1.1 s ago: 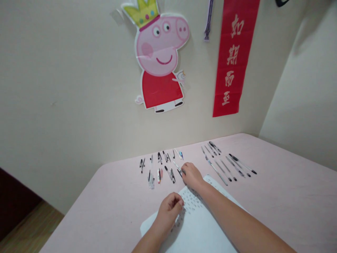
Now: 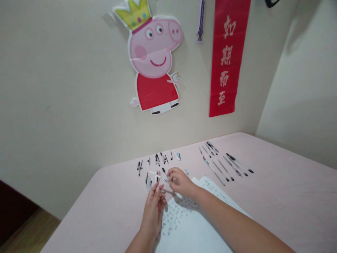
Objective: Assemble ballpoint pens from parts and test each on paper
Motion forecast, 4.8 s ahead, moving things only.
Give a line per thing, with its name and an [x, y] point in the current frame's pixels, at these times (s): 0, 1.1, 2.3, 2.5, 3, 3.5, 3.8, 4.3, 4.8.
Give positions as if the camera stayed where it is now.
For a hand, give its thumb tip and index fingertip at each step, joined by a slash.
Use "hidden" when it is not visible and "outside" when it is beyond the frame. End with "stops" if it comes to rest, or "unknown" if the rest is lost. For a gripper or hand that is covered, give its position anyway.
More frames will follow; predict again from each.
white pen barrel: [160, 176] [158, 188] [153, 188] [153, 188] [155, 187] [159, 190] [160, 191] [158, 186] [159, 186]
thin black ink refill: hidden [177, 175] [177, 180] [176, 181] [178, 182] [178, 183] [172, 186] hidden hidden
left hand: [161, 188]/[160, 184] [162, 191]/[163, 186] [152, 194]/[156, 187] [151, 194]/[156, 188] [151, 196]/[157, 187] [154, 197]/[161, 188] [156, 196]/[163, 187] stops
right hand: [172, 183]/[171, 185] [182, 179]/[181, 178] [188, 181]/[186, 182] [189, 181]/[188, 182] [191, 181]/[189, 183] [188, 181]/[188, 182] [176, 185]/[178, 187] [183, 172]/[182, 173] [180, 175]/[178, 175]

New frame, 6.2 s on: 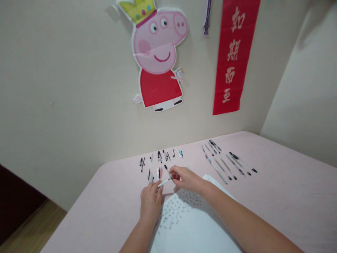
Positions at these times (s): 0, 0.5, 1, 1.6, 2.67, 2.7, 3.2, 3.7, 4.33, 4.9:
right hand: [175, 180]/[170, 176] [176, 181]/[172, 177] [175, 182]/[173, 183] [174, 182]/[171, 182] [172, 183]/[175, 186] stops

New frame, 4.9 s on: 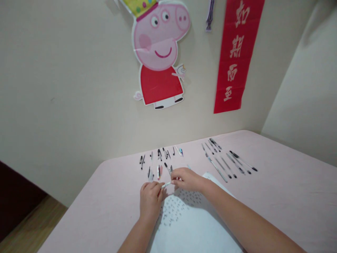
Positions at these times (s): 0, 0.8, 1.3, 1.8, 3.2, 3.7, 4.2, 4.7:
white pen barrel: [165, 185] [166, 186] [169, 170] [200, 176] [209, 197] stops
left hand: [163, 187]/[166, 185] [165, 188]/[167, 188] [170, 193]/[175, 187] [176, 204]/[186, 202] [187, 216]/[198, 213] stops
right hand: [172, 183]/[173, 184] [170, 187]/[172, 186] [175, 175]/[177, 176] [190, 185]/[190, 188] [201, 206]/[198, 208] stops

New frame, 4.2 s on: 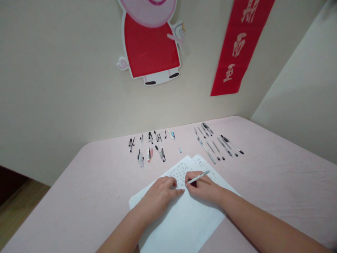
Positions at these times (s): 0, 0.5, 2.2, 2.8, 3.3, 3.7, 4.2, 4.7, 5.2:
white pen barrel: [198, 177] [198, 177] [184, 151] [183, 149] [171, 161] [175, 164] [179, 154] stops
pale blue pen cap: [180, 150] [180, 150] [180, 147] [180, 147] [165, 162] [165, 164] [165, 165] [166, 167] hidden
left hand: [177, 195]/[186, 192] [177, 195]/[186, 192] [168, 178]/[173, 174] [167, 166]/[168, 166] [165, 162]/[166, 162] [166, 163]/[165, 163] [169, 166]/[168, 164] [169, 167]/[171, 165] [169, 167]/[173, 165]
right hand: [190, 185]/[187, 187] [190, 185]/[188, 188] [183, 152]/[177, 145] [182, 152]/[177, 142] [168, 166]/[161, 156] [167, 163]/[162, 153] [176, 148]/[165, 156] [172, 152]/[162, 159] [171, 153]/[160, 160]

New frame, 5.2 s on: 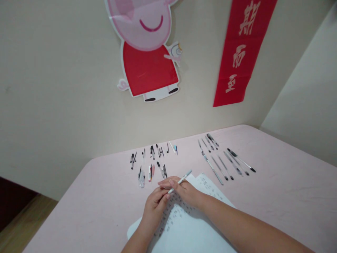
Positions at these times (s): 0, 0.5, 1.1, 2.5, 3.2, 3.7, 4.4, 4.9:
white pen barrel: [180, 181] [173, 178] [195, 152] stops
clear pen barrel with black grip: [161, 169] [161, 169] [161, 169] [161, 169] [161, 169] [160, 170] [157, 176] [150, 188]
left hand: [170, 194]/[174, 191] [166, 190]/[169, 191] [172, 195]/[174, 189] [174, 200]/[178, 197] [175, 206]/[180, 194] [172, 202]/[177, 202] [158, 187]/[158, 187] [152, 184]/[154, 184]
right hand: [171, 181]/[159, 187] [178, 167]/[174, 168] [196, 149]/[192, 149] [197, 159]/[193, 159] [172, 175]/[171, 174] [161, 181]/[166, 177] [162, 184]/[165, 187] [163, 185]/[164, 189]

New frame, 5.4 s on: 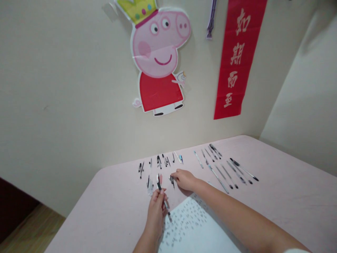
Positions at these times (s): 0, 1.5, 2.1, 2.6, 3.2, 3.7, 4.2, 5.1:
clear pen barrel with black grip: [162, 194] [167, 196] [170, 197] [170, 197] [171, 195] [169, 193] stops
thin black ink refill: [173, 181] [181, 170] [187, 165] [186, 166] [182, 172] [172, 181] stops
left hand: [165, 190]/[166, 190] [171, 193]/[171, 191] [173, 196]/[175, 195] stops
right hand: [176, 178]/[172, 178] [180, 170]/[182, 170] [187, 163]/[188, 165] [186, 163]/[186, 166] [181, 170]/[183, 171] [175, 179]/[175, 183] [173, 180]/[171, 180] [175, 183]/[175, 183]

